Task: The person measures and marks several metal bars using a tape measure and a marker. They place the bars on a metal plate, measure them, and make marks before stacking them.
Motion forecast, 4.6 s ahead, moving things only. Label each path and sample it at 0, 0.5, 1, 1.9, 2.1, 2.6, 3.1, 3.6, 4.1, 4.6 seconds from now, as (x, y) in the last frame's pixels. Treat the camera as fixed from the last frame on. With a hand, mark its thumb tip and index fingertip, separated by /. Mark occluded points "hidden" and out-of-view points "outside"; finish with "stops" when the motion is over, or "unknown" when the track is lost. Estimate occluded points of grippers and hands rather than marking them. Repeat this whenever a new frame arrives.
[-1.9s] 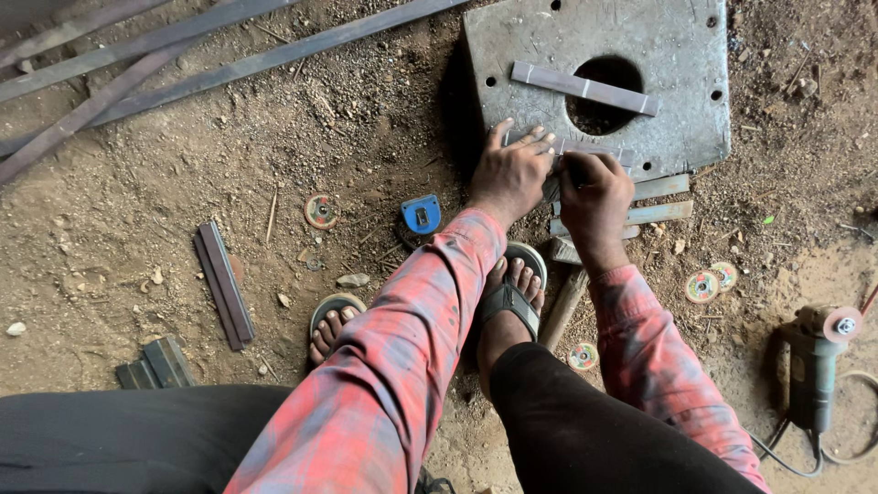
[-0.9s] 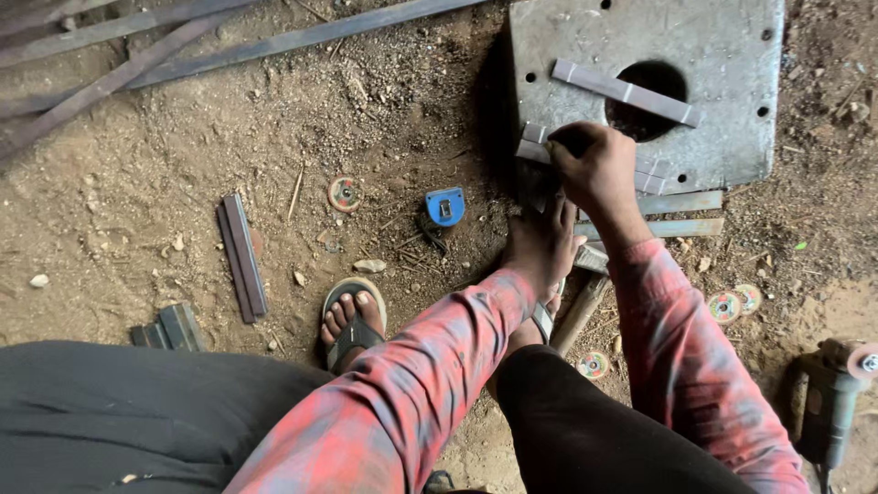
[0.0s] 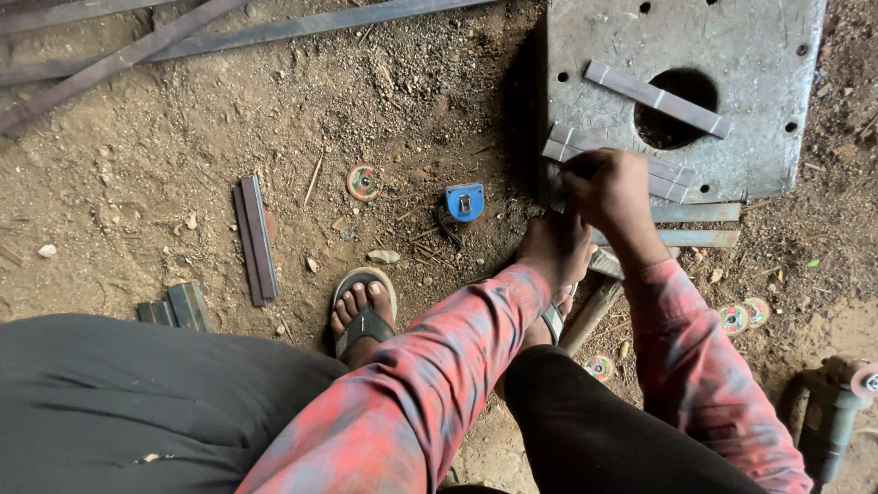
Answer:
short flat metal bar: (621, 155) (621, 155) (684, 106) (689, 84) stops
short flat metal bar: (616, 172) (632, 178) (686, 125) (677, 90) (677, 90) (677, 90) (677, 90) (679, 115) (666, 121) (646, 150)
short flat metal bar: (262, 237) (262, 237) (262, 237) (254, 222) (257, 215) (277, 176) (437, 115) (578, 181) (596, 201) (598, 156)
short flat metal bar: (255, 239) (255, 239) (255, 239) (251, 225) (259, 221) (270, 178) (425, 119) (465, 143) (447, 134) (447, 134)
small white chalk marker: hidden hidden (775, 193) hidden hidden hidden hidden (798, 157) (787, 163) (785, 185)
left hand: (589, 245)/(581, 211) (589, 222)/(587, 182) (647, 154)/(634, 111) (267, 246)/(231, 244) (270, 246)/(252, 240) (267, 198)/(270, 191) (445, 120)/(446, 121) (593, 189)/(612, 182) (617, 198)/(623, 181) (625, 166)/(620, 119)
right hand: (571, 168)/(572, 163) (646, 216)/(652, 208) (704, 163)/(713, 158) (670, 213)/(665, 210) (665, 211)/(663, 205) (701, 198)/(684, 185) (745, 168)/(733, 150) (712, 139)/(723, 131) (701, 146)/(717, 137) (689, 179)/(710, 159)

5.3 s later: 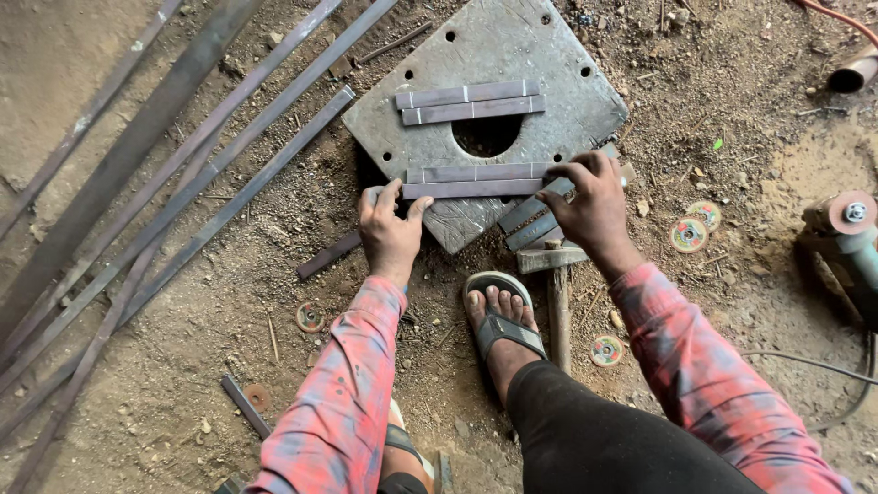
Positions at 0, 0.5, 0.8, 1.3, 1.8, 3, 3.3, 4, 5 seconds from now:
short flat metal bar: (476, 173) (470, 169) (467, 168) (465, 184) (461, 182) (464, 185) (445, 186) (461, 182) (467, 178)
short flat metal bar: (475, 189) (469, 186) (468, 184) (460, 202) (455, 200) (457, 201) (444, 200) (460, 198) (467, 195)
left hand: (432, 203)/(398, 184) (432, 204)/(403, 192) (429, 207)/(397, 190) (407, 214)/(402, 206) (410, 214)/(403, 206) (411, 216)/(405, 205) (438, 210)/(433, 203) (449, 205)/(450, 213) (492, 197)/(492, 206)
right hand: (539, 197)/(553, 172) (539, 184)/(546, 167) (537, 176)/(535, 160) (422, 201)/(419, 191) (414, 197)/(416, 191) (425, 213)/(435, 210) (468, 172)/(475, 174) (465, 187)/(473, 186) (520, 172)/(521, 172)

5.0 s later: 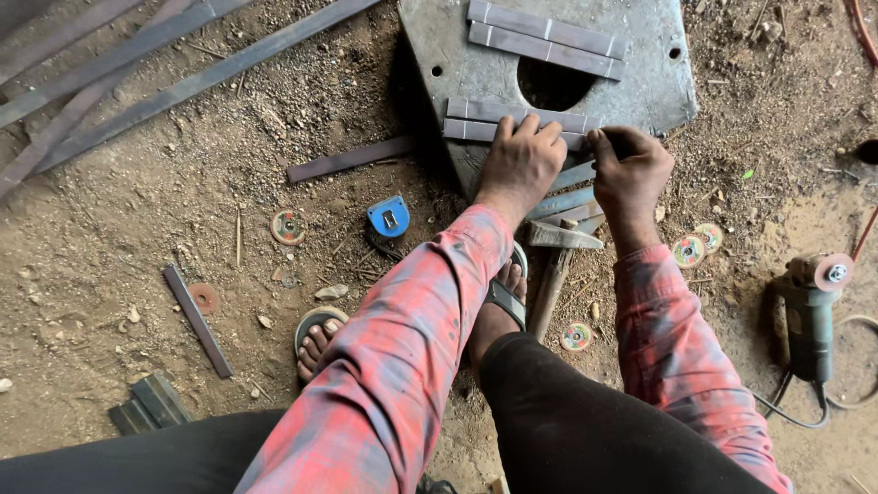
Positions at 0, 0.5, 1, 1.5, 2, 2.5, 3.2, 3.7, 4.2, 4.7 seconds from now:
short flat metal bar: (525, 115) (526, 114) (530, 114) (549, 80) (557, 65) stops
short flat metal bar: (521, 136) (522, 133) (528, 134) (552, 102) (577, 83) (577, 83) (571, 81) (539, 113) (534, 113) (532, 127)
short flat metal bar: (351, 158) (351, 158) (351, 158) (351, 158) (364, 160) (434, 139) (545, 127) (535, 135) (533, 134) (531, 146)
small white chalk marker: hidden hidden hidden (650, 150) (621, 156) (626, 146) (640, 107) (622, 130) (623, 128) hidden
left hand: (549, 146)/(544, 157) (551, 145)/(548, 155) (522, 146)/(523, 146) (489, 112)/(499, 110) (382, 157)/(367, 135) (439, 154)/(424, 144) (478, 89)/(479, 67) (440, 128)/(443, 109) (447, 132)/(445, 113) (563, 163)/(563, 160)
right hand: (594, 127)/(594, 128) (590, 131)/(596, 135) (599, 164)/(603, 165) (579, 134)/(585, 131) (632, 149)/(635, 152) (642, 142)/(640, 145) (656, 104)/(650, 108) (637, 123)/(625, 130) (642, 122)/(628, 130) (604, 132)/(605, 132)

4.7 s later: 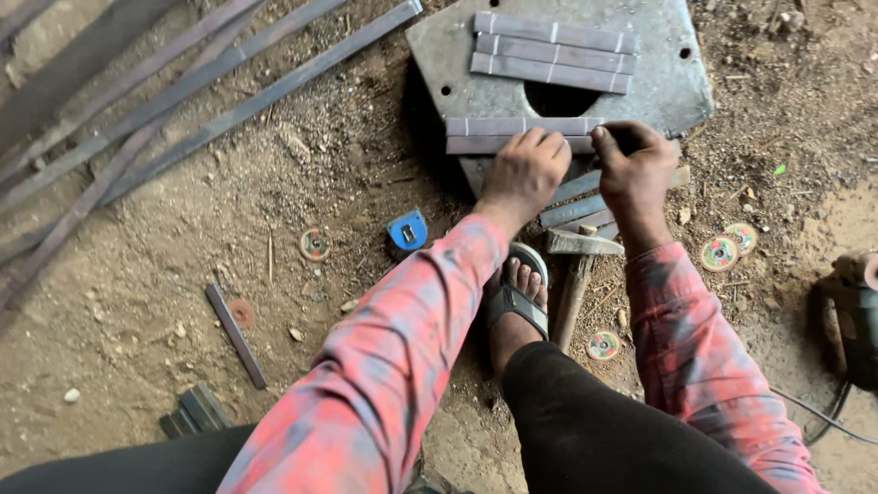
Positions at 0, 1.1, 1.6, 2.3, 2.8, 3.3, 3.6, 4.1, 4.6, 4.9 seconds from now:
short flat metal bar: (524, 144) (524, 149) (519, 143) (517, 146) (507, 138) stops
left hand: (558, 159)/(557, 156) (531, 166)/(533, 148) (504, 182)/(512, 154) (503, 194)/(515, 157) (512, 195)/(504, 180) (517, 204)/(517, 205) (524, 212)/(522, 211) (513, 192)/(507, 185) (514, 205)/(516, 206) (510, 201)/(509, 199)
right hand: (597, 125)/(599, 126) (582, 142)/(583, 144) (528, 129)/(534, 127) (522, 140)/(525, 141) (457, 120)/(463, 117) (460, 136)/(465, 133) (474, 145)/(483, 141) (457, 120)/(465, 116) (456, 147)/(464, 141) (461, 135)/(465, 131)

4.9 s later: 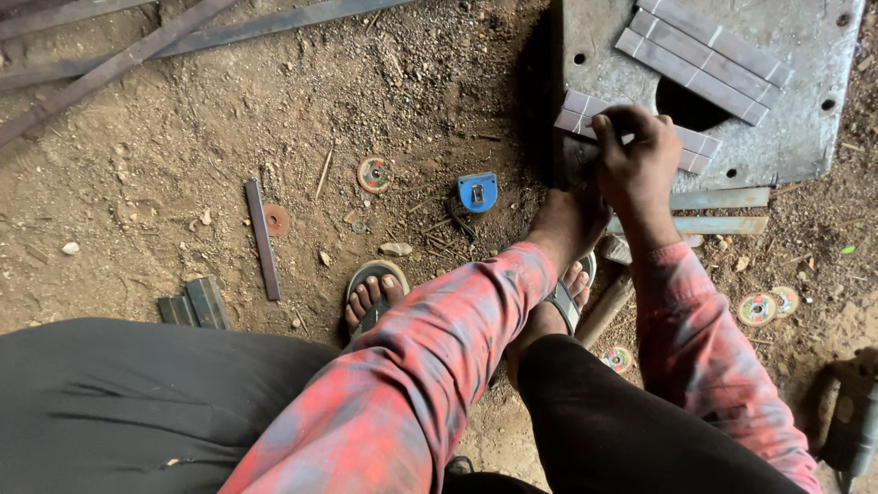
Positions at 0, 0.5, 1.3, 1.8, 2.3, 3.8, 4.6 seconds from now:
short flat metal bar: (643, 123) (643, 123) (643, 123) (742, 92) (737, 76) stops
short flat metal bar: (632, 143) (632, 143) (689, 136) (741, 113) (734, 95) (685, 139) (659, 139)
short flat metal bar: (262, 240) (262, 240) (262, 240) (264, 249) (267, 258) (635, 147) (651, 157)
small white chalk marker: hidden (659, 163) (759, 219) hidden hidden (781, 179) (730, 203)
left hand: (596, 206)/(593, 204) (606, 209)/(600, 213) (622, 187)/(621, 132) (637, 120)/(612, 106) (277, 246)/(270, 233) (611, 112)/(657, 43) (583, 121)/(584, 100)
right hand: (597, 123)/(602, 120) (585, 154)/(587, 146) (717, 173)/(718, 169) (732, 206)/(754, 169) (772, 252)/(767, 252) (720, 153)/(718, 151) (754, 203)/(733, 202)

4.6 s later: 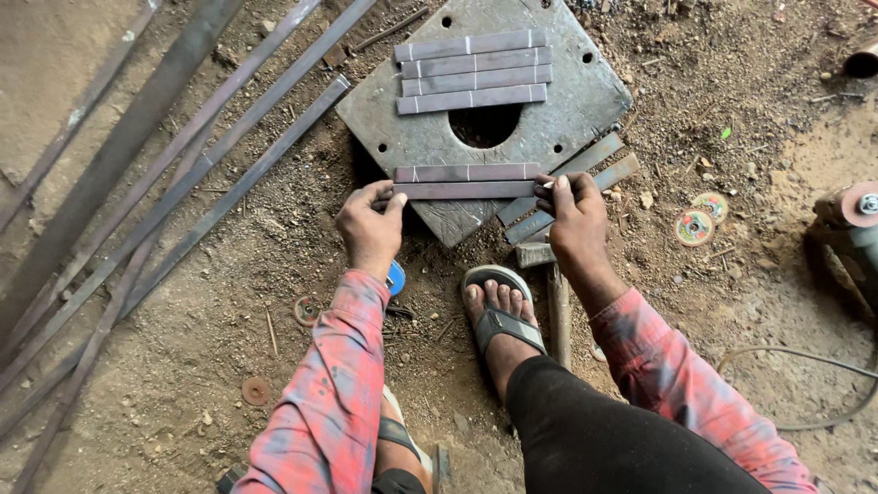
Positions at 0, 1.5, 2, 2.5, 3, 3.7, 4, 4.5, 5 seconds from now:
short flat metal bar: (465, 191) (451, 195) (451, 195) (450, 197) (451, 199) (450, 200) (451, 200) (441, 203) (441, 204)
small white chalk marker: (547, 185) (543, 182) (543, 183) (537, 179) (533, 183) (528, 180) hidden hidden hidden
left hand: (401, 198)/(390, 185) (413, 209)/(396, 192) (412, 209)/(395, 192) (503, 230)/(489, 189) (510, 243)/(488, 192) (513, 245)/(489, 193) (514, 245)/(490, 192) (492, 237)/(455, 191) (491, 245)/(451, 193)
right hand: (561, 176)/(551, 183) (556, 172)/(554, 177) (554, 174)/(551, 180) (534, 176)/(535, 171) (533, 179)/(532, 175) (530, 177)/(530, 176) (530, 190)/(531, 188) (482, 181)/(484, 177) (476, 186)/(477, 179)

